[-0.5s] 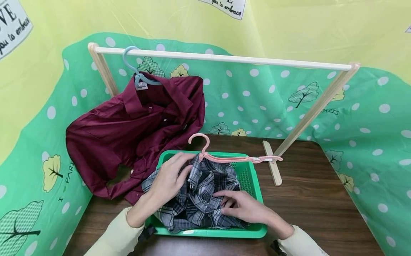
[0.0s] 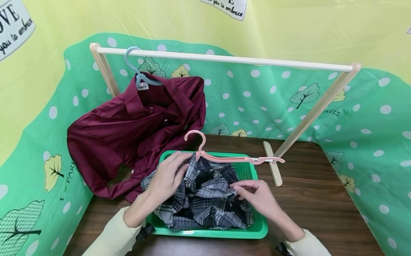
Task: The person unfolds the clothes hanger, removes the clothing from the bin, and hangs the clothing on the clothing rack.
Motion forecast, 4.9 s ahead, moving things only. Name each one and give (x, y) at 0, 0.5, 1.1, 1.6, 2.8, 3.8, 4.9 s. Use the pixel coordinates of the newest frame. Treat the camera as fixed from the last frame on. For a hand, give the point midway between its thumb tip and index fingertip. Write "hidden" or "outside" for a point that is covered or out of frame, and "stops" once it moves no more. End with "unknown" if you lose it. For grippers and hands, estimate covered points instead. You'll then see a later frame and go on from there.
pink folding hanger: (200, 153) (197, 152) (197, 155) (195, 155) (203, 162) (206, 164) (219, 153)
left hand: (198, 160) (196, 158) (197, 160) (197, 158) (203, 162) (206, 164) (187, 162)
right hand: (239, 188) (273, 172) unknown

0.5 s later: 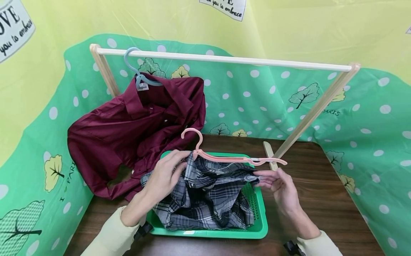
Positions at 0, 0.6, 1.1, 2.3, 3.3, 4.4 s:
pink folding hanger: (197, 152) (197, 156) (195, 155) (202, 162) (206, 164) (218, 153)
left hand: (195, 159) (196, 160) (196, 158) (203, 163) (206, 164) (187, 162)

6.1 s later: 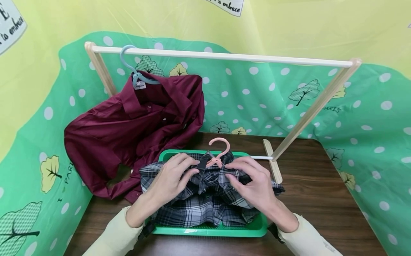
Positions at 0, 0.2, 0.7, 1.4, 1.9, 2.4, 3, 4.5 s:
left hand: (205, 168) (203, 167) (201, 180) (199, 168) (200, 167) (200, 167) (203, 173) (198, 167)
right hand: (232, 172) (234, 172) (236, 170) (242, 174) (245, 184) (242, 176) (237, 180) (267, 182)

